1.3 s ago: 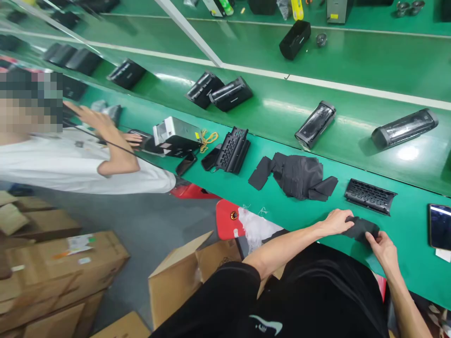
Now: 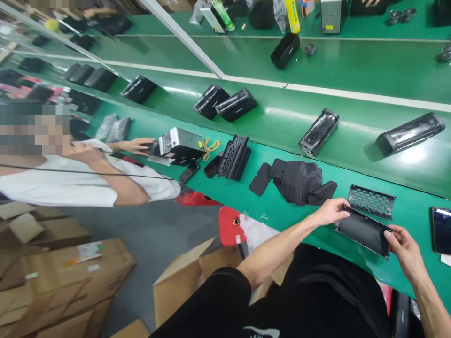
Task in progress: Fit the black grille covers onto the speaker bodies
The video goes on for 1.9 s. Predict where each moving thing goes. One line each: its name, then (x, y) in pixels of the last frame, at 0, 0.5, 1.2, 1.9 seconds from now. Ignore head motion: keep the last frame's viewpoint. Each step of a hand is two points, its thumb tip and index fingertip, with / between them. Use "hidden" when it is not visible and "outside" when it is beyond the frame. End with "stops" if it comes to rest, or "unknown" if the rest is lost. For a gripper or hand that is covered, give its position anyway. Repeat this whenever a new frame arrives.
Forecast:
black perforated grille cover: (363, 232) (360, 241) stops
black mesh fabric sheet: (363, 232) (360, 242) stops
left hand: (351, 216)/(350, 209) (345, 222)/(347, 219) stops
right hand: (386, 231)/(389, 228) (381, 246)/(385, 245) (383, 244)/(386, 243) (382, 240)/(386, 241)

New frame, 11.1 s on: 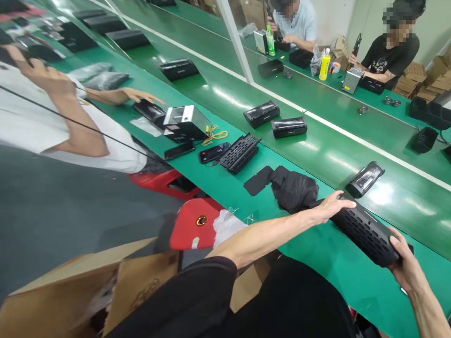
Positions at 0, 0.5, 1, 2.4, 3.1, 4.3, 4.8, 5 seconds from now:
black perforated grille cover: (365, 235) (361, 244) hidden hidden (343, 281) (358, 265) hidden hidden
black speaker body with logo: (366, 233) (361, 243) (366, 245) (349, 269) (343, 281) (358, 265) hidden hidden
left hand: (356, 206)/(346, 193) (347, 216)/(337, 209) (348, 232)/(347, 200) (334, 250)/(334, 230) (333, 248)/(327, 250) (350, 244)/(352, 220) unknown
right hand: (389, 238)/(388, 229) (390, 240)/(390, 234) (359, 265)/(379, 233) (365, 286)/(372, 270) (363, 287)/(361, 280) (358, 296)/(373, 264) unknown

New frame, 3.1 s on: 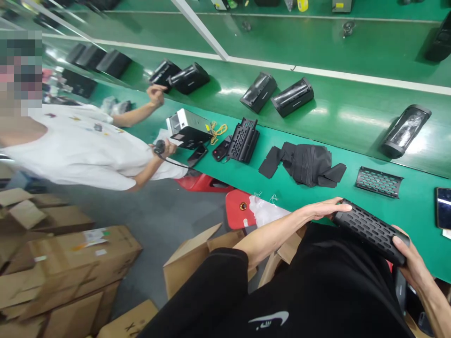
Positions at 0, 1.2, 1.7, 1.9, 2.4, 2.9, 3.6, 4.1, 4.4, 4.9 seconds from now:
black perforated grille cover: (371, 232) (384, 218) hidden hidden hidden hidden hidden hidden hidden hidden
black mesh fabric sheet: hidden hidden hidden hidden (334, 173) (329, 169) (336, 165) (405, 167) (388, 192) (375, 199)
black speaker body with logo: (371, 232) (384, 218) hidden hidden hidden hidden hidden hidden hidden hidden
left hand: (354, 207)/(351, 208) (371, 201)/(371, 175) unknown
right hand: (393, 235)/(391, 227) (388, 244)/(403, 214) unknown

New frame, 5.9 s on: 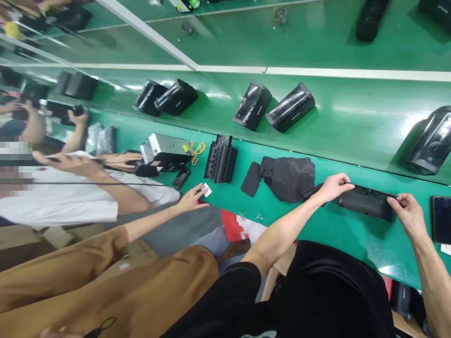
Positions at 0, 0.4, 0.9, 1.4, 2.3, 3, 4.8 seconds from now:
black perforated grille cover: (366, 203) (371, 223) (365, 229) (366, 230) (366, 225) (355, 205) (309, 221)
black mesh fabric sheet: (366, 204) (372, 220) (366, 225) (367, 226) (366, 220) (351, 202) (320, 212)
black speaker body with glossy face: hidden hidden hidden hidden outside (436, 268) (363, 249)
left hand: (354, 187)/(349, 186) (351, 203)/(350, 195) (355, 208)/(348, 203) (361, 209)/(348, 203) (351, 203)/(349, 198) (337, 215)/(356, 175) (291, 189)/(341, 187)
right hand: (387, 199)/(396, 201) (397, 222)/(403, 221) (390, 226)/(397, 230) (389, 225)/(396, 230) (395, 225)/(396, 224) (424, 259)/(436, 240) unknown

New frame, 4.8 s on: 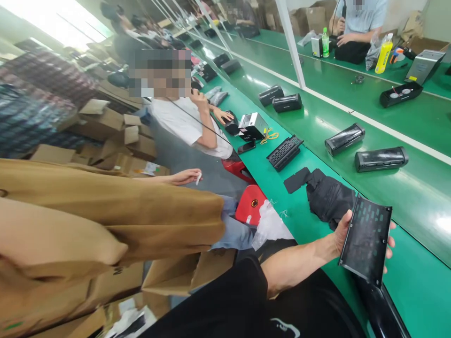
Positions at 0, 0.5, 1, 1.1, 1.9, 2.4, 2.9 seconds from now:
black perforated grille cover: (366, 239) (374, 240) (376, 235) (380, 237) (383, 254) hidden hidden
black mesh fabric sheet: (366, 239) (374, 240) (376, 235) (380, 237) hidden hidden hidden
black speaker body with logo: hidden hidden (444, 277) (426, 268) (410, 248) (418, 237) (432, 257)
left hand: (350, 207)/(392, 229) (355, 217)/(396, 227) (359, 222)/(392, 226) (367, 225)/(394, 234) (385, 231)/(404, 222) (402, 227)/(403, 211) (390, 229)/(427, 185)

